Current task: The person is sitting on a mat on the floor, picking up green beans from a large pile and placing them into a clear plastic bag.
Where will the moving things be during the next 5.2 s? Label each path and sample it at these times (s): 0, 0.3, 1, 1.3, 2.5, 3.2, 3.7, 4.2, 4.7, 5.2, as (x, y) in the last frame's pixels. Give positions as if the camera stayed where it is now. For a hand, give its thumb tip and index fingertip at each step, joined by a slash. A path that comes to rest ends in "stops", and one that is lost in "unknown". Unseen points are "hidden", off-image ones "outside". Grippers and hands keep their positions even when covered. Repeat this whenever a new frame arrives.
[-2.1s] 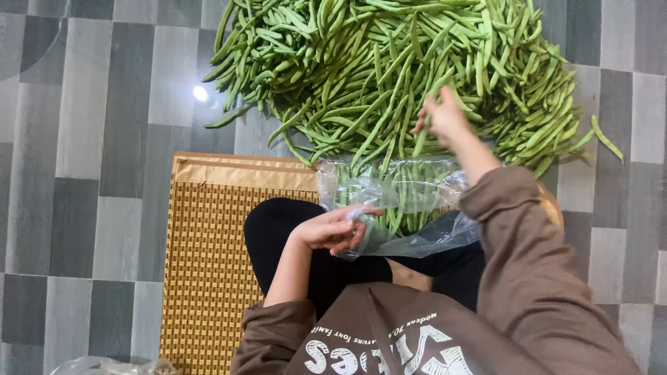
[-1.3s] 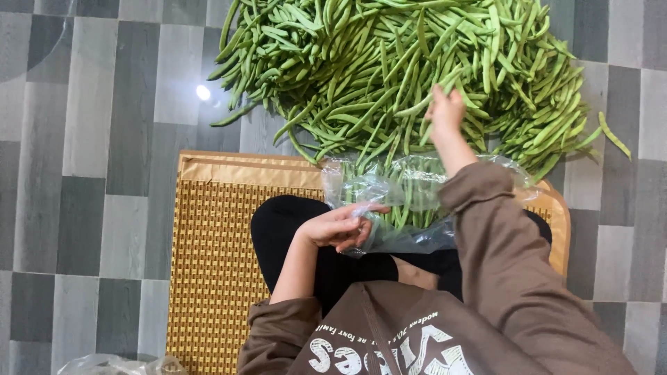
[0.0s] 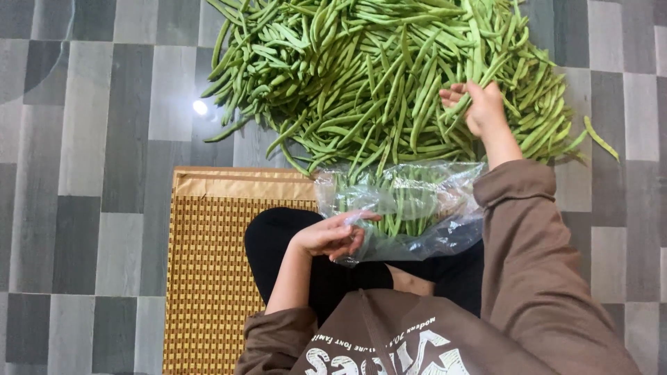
clear plastic bag: (401, 211) (403, 209) (401, 209) (397, 207) (395, 212) (395, 213) (389, 211) (394, 210) (388, 207) (383, 205)
handful of green beans: (471, 94) (467, 91) (425, 97) (448, 93) (445, 77) (419, 84) (416, 87) (458, 88) (405, 97) (410, 95)
right hand: (471, 78)/(475, 75) (450, 82)/(460, 87) (409, 100)/(424, 103) (443, 86)/(449, 89) (437, 68)/(444, 73) (404, 79)/(407, 82) (404, 87)/(410, 86) (445, 78)/(447, 77) (390, 91)/(395, 98) (398, 88)/(401, 92)

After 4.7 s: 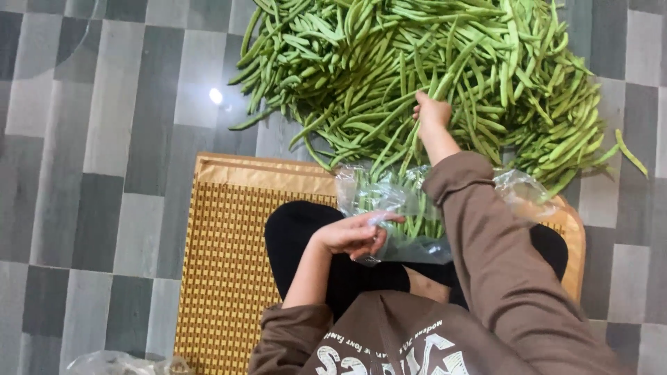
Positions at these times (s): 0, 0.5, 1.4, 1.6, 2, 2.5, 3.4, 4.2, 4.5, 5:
clear plastic bag: (417, 215) (411, 212) (418, 215) (418, 214) (421, 209) (421, 211) (460, 194) (463, 195) (460, 194) (457, 191)
handful of green beans: (435, 100) (441, 97) (425, 109) (466, 90) (440, 69) (452, 80) (430, 200) (438, 187) stops
left hand: (372, 224)/(399, 216) (374, 221)/(402, 215) (375, 224)/(403, 217) (375, 227)/(403, 219) (380, 229)/(407, 218) (382, 225)/(408, 216) (396, 202)/(407, 158) (405, 205)/(416, 159) stops
right hand: (419, 92)/(424, 100) (429, 90)/(431, 95) (410, 105)/(420, 112) (449, 78)/(455, 81) (425, 74)/(436, 68) (436, 75)/(442, 71) (416, 211)/(413, 201) (430, 190)/(445, 187) (431, 188)/(448, 178) (416, 193)/(427, 204)

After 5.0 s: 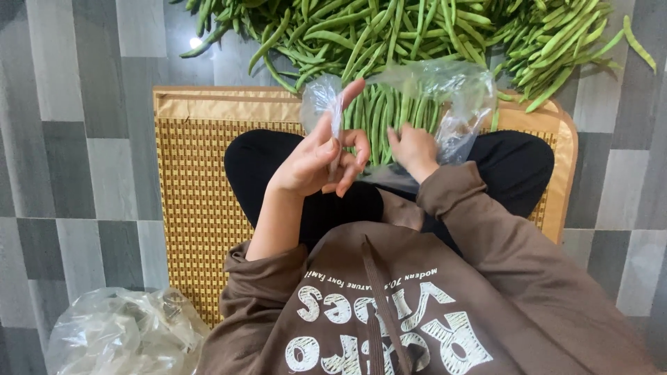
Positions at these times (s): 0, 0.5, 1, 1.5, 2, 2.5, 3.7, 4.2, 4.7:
clear plastic bag: (399, 120) (404, 123) (399, 133) (390, 139) (390, 142) (392, 140) (376, 150) (364, 147) (353, 142)
handful of green beans: (411, 119) (413, 121) (406, 144) stops
left hand: (332, 141)/(357, 82) (318, 144)/(356, 101) (288, 155)/(329, 133) (281, 150)/(323, 137) (283, 152)/(327, 140) (288, 158)/(331, 142) (273, 153)/(321, 139) (260, 166)/(317, 142) (258, 163)/(312, 144)
right hand: (390, 131)/(404, 143) (391, 144)/(398, 143) outside outside outside outside outside (418, 95)/(421, 76) (399, 66)/(410, 57)

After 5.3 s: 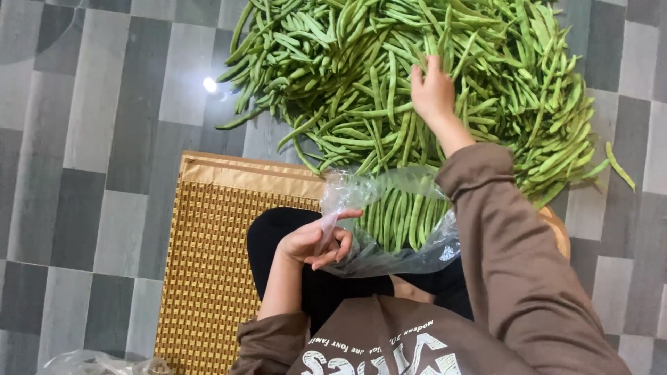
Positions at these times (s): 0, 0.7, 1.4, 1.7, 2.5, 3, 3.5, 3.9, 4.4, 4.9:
handful of green beans: (431, 57) (414, 69) (420, 53) (455, 34) (383, 109) (447, 72) (411, 122) (462, 108) (419, 124) (476, 101)
left hand: (319, 231)/(358, 214) (319, 231)/(360, 215) (316, 223)/(360, 211) (320, 225)/(363, 210) (323, 220)/(363, 207) (327, 220)/(365, 207) (325, 216)/(364, 203) (324, 219)/(365, 204) (325, 217)/(364, 203) (328, 224)/(364, 206)
right hand: (416, 64)/(424, 57) (411, 75)/(412, 70) (401, 69)/(409, 58) (444, 42)/(463, 33) (387, 120)/(378, 107) (434, 76)/(434, 73) (396, 136)/(411, 128) (451, 110)/(458, 101) (404, 133)/(417, 132) (463, 99)/(467, 89)

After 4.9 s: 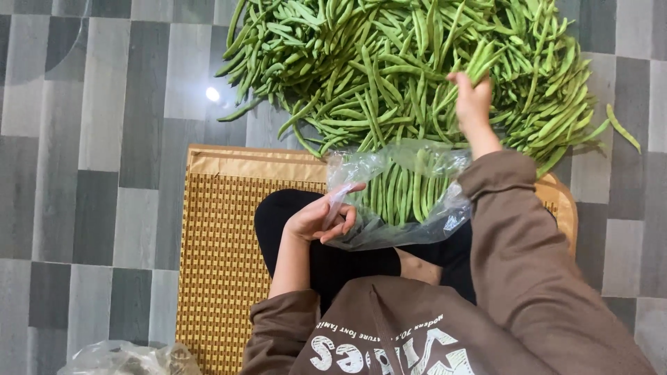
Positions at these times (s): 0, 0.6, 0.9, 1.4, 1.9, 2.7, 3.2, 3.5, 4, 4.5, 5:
clear plastic bag: (399, 195) (390, 192) (387, 195) (394, 195) (387, 192) (400, 188) (404, 177) (410, 180) (415, 178) (412, 177) (406, 177)
handful of green beans: (472, 75) (385, 60) (381, 64) (433, 65) (386, 55) (459, 69) (491, 158) (414, 188) (384, 174) (386, 178) (386, 181)
left hand: (325, 204)/(362, 187) (321, 199)/(360, 185) (320, 199)/(360, 185) (318, 199)/(357, 183) (320, 198)/(359, 182) (329, 198)/(363, 179) (335, 187)/(363, 159) (352, 186)/(365, 149) (362, 191)/(374, 155) (361, 187)/(373, 153) (359, 184)/(367, 164)
right hand: (458, 74)/(462, 64) (374, 81)/(394, 68) (377, 86)/(394, 76) (439, 48)/(427, 58) (376, 75)/(393, 68) (460, 57)/(458, 49) (484, 121)/(478, 118) (378, 185)/(378, 173) (342, 170)/(358, 161) (341, 186)/(348, 179) (331, 196)/(338, 188)

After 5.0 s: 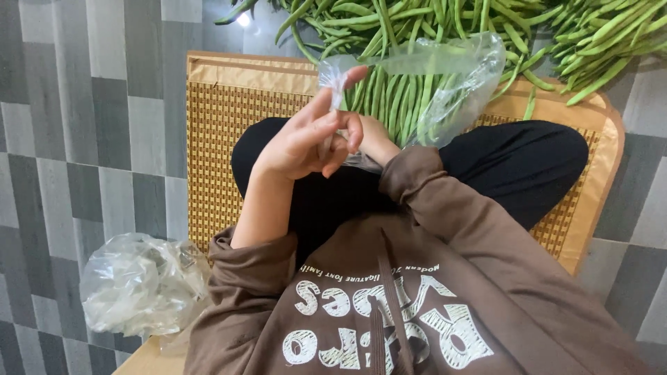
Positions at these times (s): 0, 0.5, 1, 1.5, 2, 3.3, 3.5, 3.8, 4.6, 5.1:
clear plastic bag: (411, 96) (404, 94) (398, 93) (411, 103) (432, 113) (400, 128) (396, 129) (403, 123) (394, 123) (411, 123)
handful of green beans: (369, 102) (364, 97) (357, 88) (346, 109) stops
left hand: (337, 108)/(355, 79) (326, 97)/(347, 77) (318, 95)/(334, 91) (307, 106)/(339, 80) (318, 145)/(353, 114) (276, 137)/(318, 108) stops
right hand: (341, 128)/(352, 119) (346, 120)/(351, 128) (348, 100)/(360, 110) (416, 115)/(438, 80) outside outside outside outside (458, 15)/(481, 7) outside

